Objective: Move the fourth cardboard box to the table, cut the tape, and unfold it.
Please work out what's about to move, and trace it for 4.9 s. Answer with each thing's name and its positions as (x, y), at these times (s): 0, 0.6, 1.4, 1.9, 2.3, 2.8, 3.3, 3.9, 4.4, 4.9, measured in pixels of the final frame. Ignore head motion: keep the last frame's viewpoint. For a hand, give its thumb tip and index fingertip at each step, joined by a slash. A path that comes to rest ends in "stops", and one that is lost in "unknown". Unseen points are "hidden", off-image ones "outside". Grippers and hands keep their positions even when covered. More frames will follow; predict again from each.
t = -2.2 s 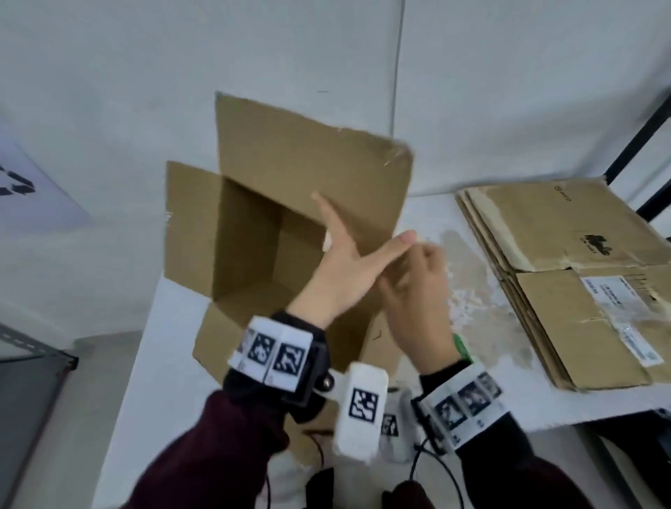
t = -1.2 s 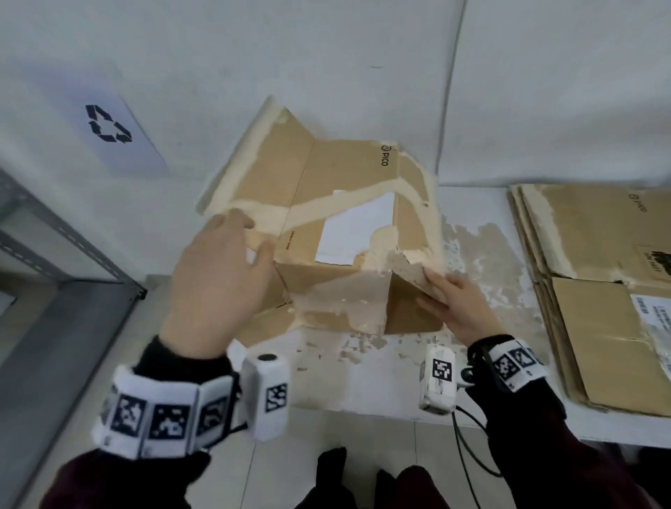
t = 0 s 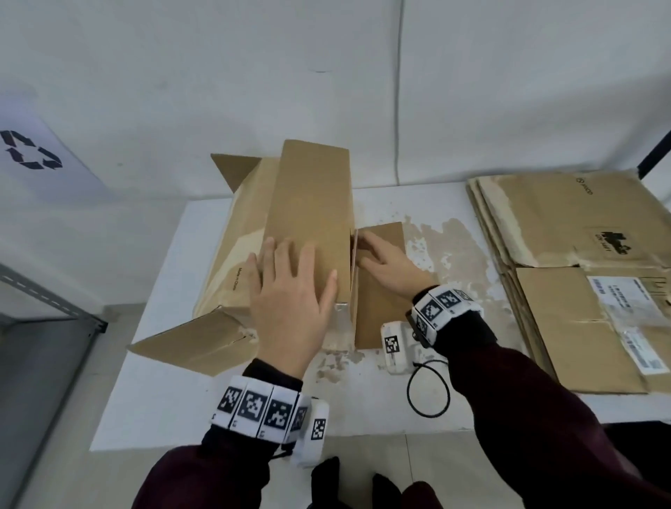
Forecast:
cardboard box with torn surface and blank white label: (291, 247) (306, 250) (304, 245) (316, 227) (323, 278) (321, 289) stops
left hand: (331, 271)/(310, 254) (354, 285)/(326, 227) (358, 259)/(335, 219) (351, 207)/(336, 180) (343, 229)/(341, 230) (336, 352)/(302, 311) (322, 299)/(294, 295) (324, 270)/(307, 239) (318, 289)/(301, 258) (311, 324)/(276, 292)
right hand: (354, 260)/(346, 241) (424, 298)/(403, 296) (407, 178)/(411, 183) (394, 287)/(393, 281) (397, 310)/(398, 302) (352, 341)/(367, 303) (338, 361)/(348, 321) (324, 245)/(336, 229) (328, 254)/(337, 231) (363, 339)/(374, 311)

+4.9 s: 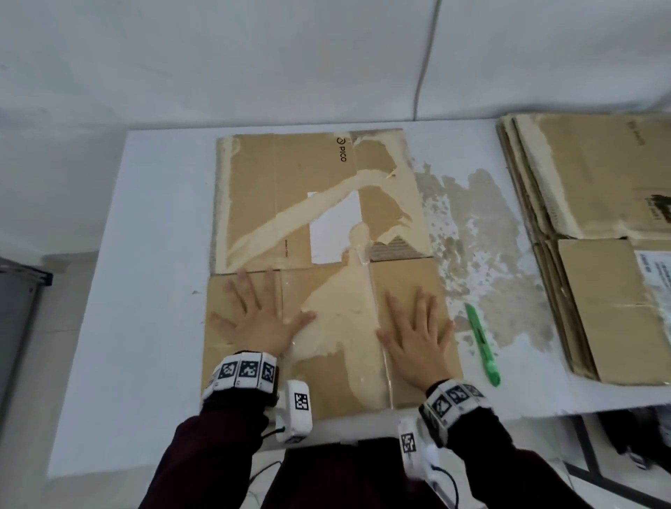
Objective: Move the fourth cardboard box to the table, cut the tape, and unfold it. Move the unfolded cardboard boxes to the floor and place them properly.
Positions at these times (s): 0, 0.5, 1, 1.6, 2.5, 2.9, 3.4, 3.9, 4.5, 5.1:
cardboard box with torn surface and blank white label: (325, 264) (326, 273) (356, 267) (642, 225) outside (664, 236) (668, 234) (652, 236) outside (633, 295)
left hand: (315, 309)/(267, 267) (255, 323)/(202, 324) (265, 311)/(245, 294) (550, 262)/(521, 237) (614, 268)/(545, 255) (598, 256)/(534, 260) (602, 232)/(547, 255) (606, 217)/(542, 249) (622, 250)/(593, 277) (526, 361)/(513, 401)
right hand: (379, 326)/(391, 291) (402, 315)/(444, 283) (474, 296)/(495, 267) outside outside outside outside outside outside outside

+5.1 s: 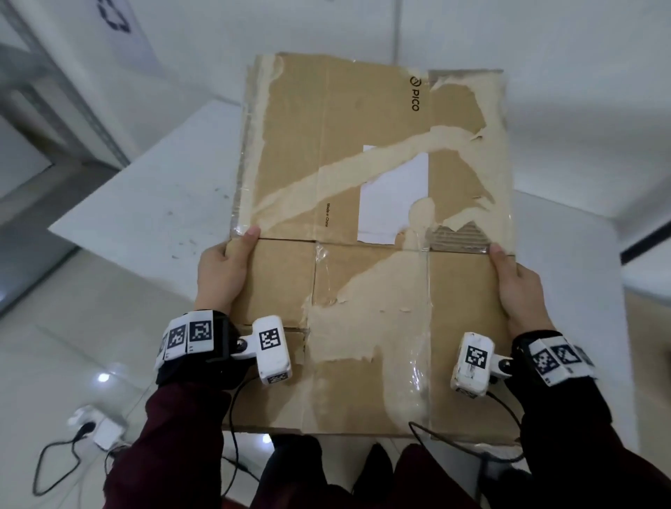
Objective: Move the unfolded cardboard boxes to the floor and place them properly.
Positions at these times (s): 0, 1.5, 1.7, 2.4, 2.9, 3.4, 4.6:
cardboard box with torn surface and blank white label: (371, 248) (63, 158) (54, 150) (12, 156) (84, 211) (152, 250) (158, 244)
left hand: (254, 226)/(249, 262) outside outside outside (60, 198)/(58, 210) (129, 238)/(129, 247) (120, 278)/(131, 255)
right hand: (491, 244)/(477, 264) (132, 135)/(152, 164) (118, 130)/(133, 158) (66, 160)/(86, 185) (128, 226)/(129, 242) (183, 259)/(190, 271) (153, 294)/(165, 281)

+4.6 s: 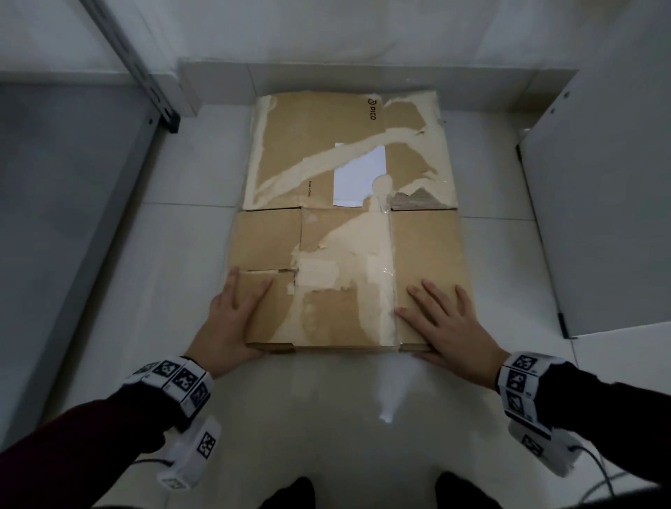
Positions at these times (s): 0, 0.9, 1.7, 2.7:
cardboard box with torn surface and blank white label: (348, 212) (340, 206) (338, 198) (334, 133)
left hand: (274, 353)/(267, 278) (248, 320)/(203, 303) (332, 323)/(327, 248) (299, 333)/(304, 341)
right hand: (413, 358)/(403, 310) (406, 314)/(442, 267) (375, 301)/(385, 238) (447, 323)/(443, 322)

